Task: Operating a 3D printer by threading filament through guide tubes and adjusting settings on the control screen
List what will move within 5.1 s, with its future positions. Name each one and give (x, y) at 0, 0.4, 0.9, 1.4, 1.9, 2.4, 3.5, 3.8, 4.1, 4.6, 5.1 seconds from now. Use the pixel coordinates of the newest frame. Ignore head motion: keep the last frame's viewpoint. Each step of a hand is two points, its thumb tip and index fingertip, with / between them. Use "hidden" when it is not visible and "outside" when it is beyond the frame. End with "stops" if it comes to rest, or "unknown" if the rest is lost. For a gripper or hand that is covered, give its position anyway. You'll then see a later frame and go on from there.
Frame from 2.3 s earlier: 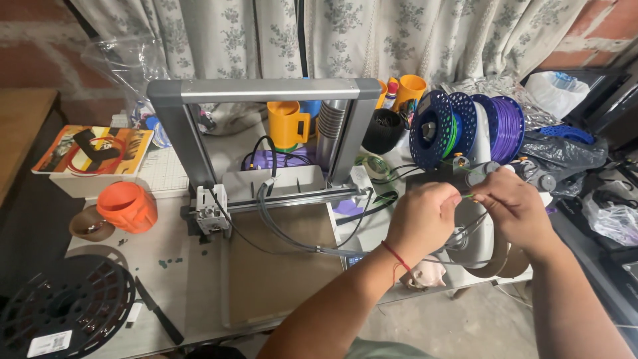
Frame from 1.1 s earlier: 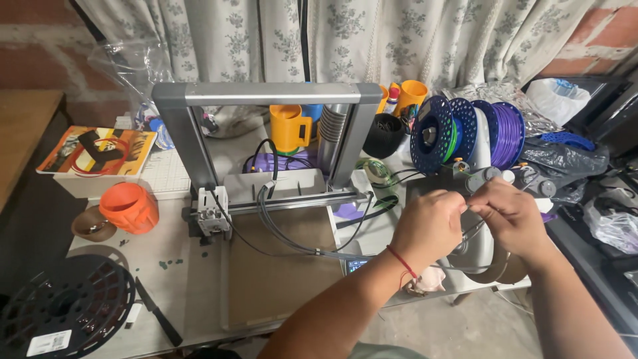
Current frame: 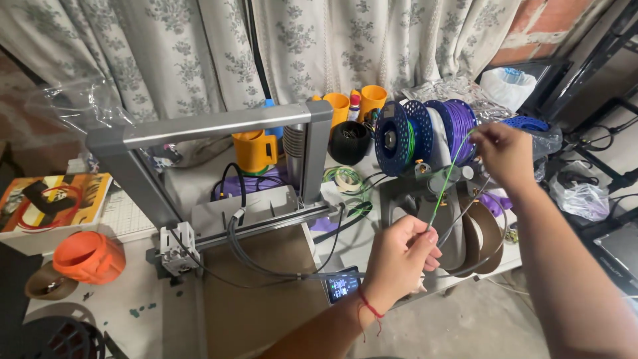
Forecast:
green filament strand: (451, 175) (458, 168) (456, 104) (437, 100) (411, 115) hidden hidden hidden hidden hidden hidden
gray filament guide tube: (423, 261) (429, 262) (431, 254) (420, 254) (419, 225) (415, 210) (418, 237) (396, 218) (415, 208) (439, 220) (439, 220)
white tube hub connector with tubes: (238, 214) (238, 214) (238, 214) (238, 214) (238, 214) (238, 214) (238, 214) (238, 214) (238, 214) (252, 210) (284, 241)
left hand: (433, 235)/(432, 241) (434, 267)/(433, 272) (446, 267)/(444, 265) (431, 269)/(432, 269) (436, 242)/(434, 243) (429, 224)/(428, 225) (432, 249)/(429, 250) (407, 220)/(402, 217) (291, 205)/(288, 203) (251, 212)/(255, 212) (290, 246)/(285, 242)
right hand: (472, 136)/(470, 138) (494, 123)/(488, 127) (476, 113)/(480, 113) (437, 54)/(437, 58) (398, 82)/(395, 76) (364, 125)/(370, 117) (428, 109)/(432, 104) (410, 198)/(398, 205) (412, 236)/(416, 219) (338, 261)/(337, 271) (298, 222)/(296, 228)

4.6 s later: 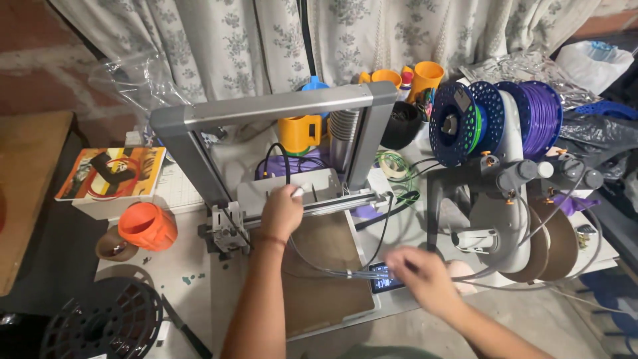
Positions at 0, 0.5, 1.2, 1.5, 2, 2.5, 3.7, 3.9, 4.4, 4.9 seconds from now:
white tube hub connector with tubes: (296, 193) (336, 235) (354, 235) (349, 236) (326, 233) (316, 229) (318, 231) (317, 234) (316, 221) (305, 225)
short green filament piece: hidden hidden (371, 220) (380, 208) (442, 174) (478, 153) hidden hidden hidden hidden
left hand: (296, 197)/(300, 196) (342, 241)/(337, 236) (360, 237)/(360, 227) (354, 237)/(353, 230) (331, 237)/(328, 225) (322, 232)/(323, 228) (321, 251)/(311, 214) (330, 251)/(327, 231) (312, 242)/(322, 206) (312, 244)/(312, 218)
right hand: (390, 260)/(387, 269) (350, 215)/(347, 220) (381, 211)/(380, 215) (404, 193)/(406, 201) (512, 135)/(509, 126) (551, 119)/(563, 114) (334, 270)/(331, 267) (323, 283)/(315, 277) (340, 283)/(335, 277) (347, 280)/(341, 272)

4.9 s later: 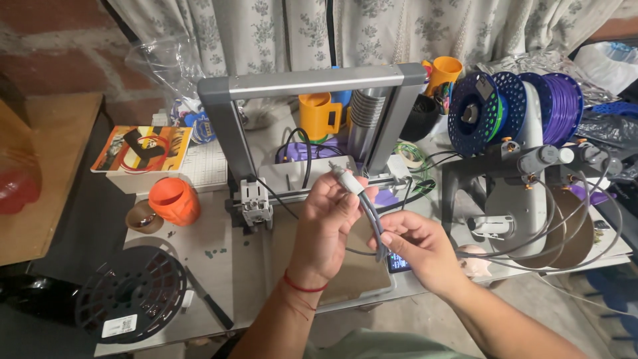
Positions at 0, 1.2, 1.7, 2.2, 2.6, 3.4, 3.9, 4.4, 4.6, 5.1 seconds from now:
green filament strand: hidden hidden hidden hidden hidden hidden hidden (543, 84) (569, 94) (574, 97)
gray filament guide tube: (551, 209) (551, 209) (551, 209) (551, 209) (483, 232) (544, 184) stops
white tube hub connector with tubes: (348, 181) (362, 146) (380, 142) (328, 160) (312, 179) (315, 180) (311, 183) (335, 174) stops
blue spool of green filament: (485, 113) (485, 113) (485, 113) (485, 113) (485, 113) (491, 110) (500, 106) (531, 98) stops
left hand: (354, 198)/(353, 177) (354, 167)/(357, 144) (364, 163)/(372, 148) (319, 170)/(324, 158) (315, 192)/(302, 171) (326, 202)/(309, 183) (323, 202)/(303, 185) (424, 178)/(426, 169) (486, 155)/(499, 142) (570, 115)/(584, 111)
right hand: (383, 237)/(376, 231) (505, 256)/(513, 252) unknown

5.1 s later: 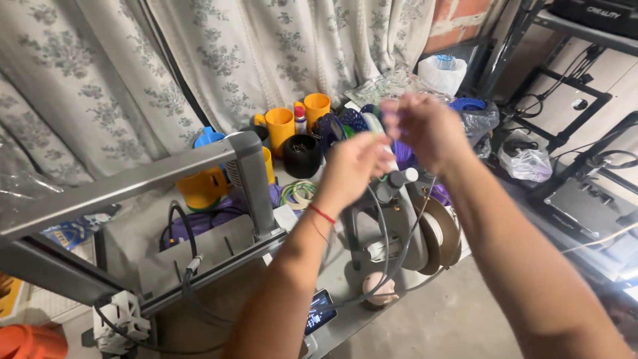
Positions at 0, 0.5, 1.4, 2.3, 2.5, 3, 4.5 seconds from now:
green filament strand: (381, 130) (348, 123) (447, 129) (435, 140) (422, 154) (401, 147) (393, 168)
gray filament guide tube: (384, 224) (384, 224) (408, 224) (415, 213) (417, 214) (409, 211) (401, 241)
left hand: (380, 148)/(390, 141) (366, 142)/(370, 140) (406, 206)/(412, 194) (415, 212)/(421, 204) (416, 207)/(417, 201) (411, 205)/(414, 197) (409, 219)/(412, 212)
right hand: (409, 104)/(399, 107) (380, 184)/(385, 170) (434, 159)/(435, 159) (420, 179)/(425, 179) (412, 196)/(417, 195) (407, 186)/(408, 192) (406, 190)/(398, 196)

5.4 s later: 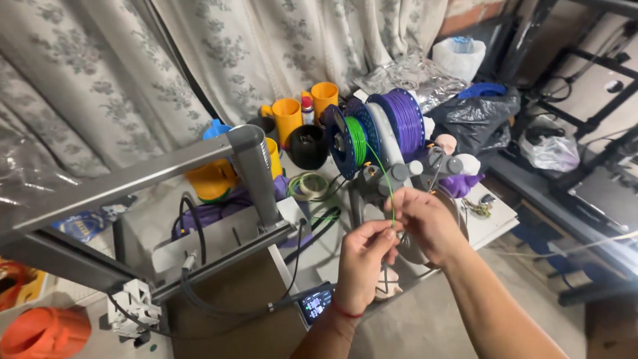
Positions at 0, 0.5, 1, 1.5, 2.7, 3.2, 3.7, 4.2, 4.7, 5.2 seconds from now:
green filament strand: (386, 179) (388, 184) (384, 178) (385, 179) (371, 189) (382, 181) (385, 187) (374, 195) (379, 192) (384, 186)
gray filament guide tube: (387, 261) (380, 279) (384, 271) (386, 275) (378, 284) (381, 286) (382, 286) (380, 288) (375, 284) (380, 291)
left hand: (391, 230)/(399, 224) (391, 248)/(397, 241) (393, 245)/(398, 237) (400, 244)/(403, 234) (388, 248)/(392, 240) (391, 248)/(395, 241) (396, 247)/(398, 238) (393, 250)/(394, 242) stops
right hand: (394, 209)/(394, 214) (396, 212)/(396, 219) (392, 222)/(389, 228) (399, 210)/(398, 214) (383, 220)/(386, 232) (391, 215)/(387, 225) (388, 208)/(381, 217) (385, 221)/(373, 229) (381, 228)/(368, 231) (387, 206)/(373, 205)

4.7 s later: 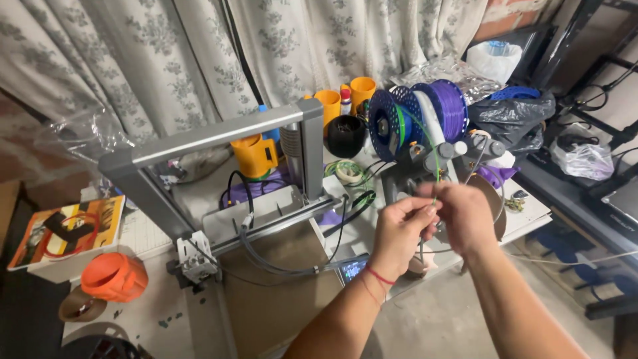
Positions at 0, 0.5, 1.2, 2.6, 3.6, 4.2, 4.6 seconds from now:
green filament strand: (435, 155) (438, 152) (431, 152) (423, 148) stops
gray filament guide tube: (422, 241) (425, 249) (425, 248) (435, 249) (426, 244) stops
left hand: (436, 211)/(437, 204) (439, 212)/(439, 206) (438, 211)/(439, 205) (444, 210)/(445, 205) (433, 202)/(438, 206) (434, 200)/(438, 204) (429, 199)/(434, 201)
right hand: (435, 186)/(421, 190) (440, 169)/(424, 170) (437, 181)/(435, 189) (435, 179)/(431, 183) (427, 174)/(417, 179) (428, 178)/(419, 186) (422, 180)/(412, 189)

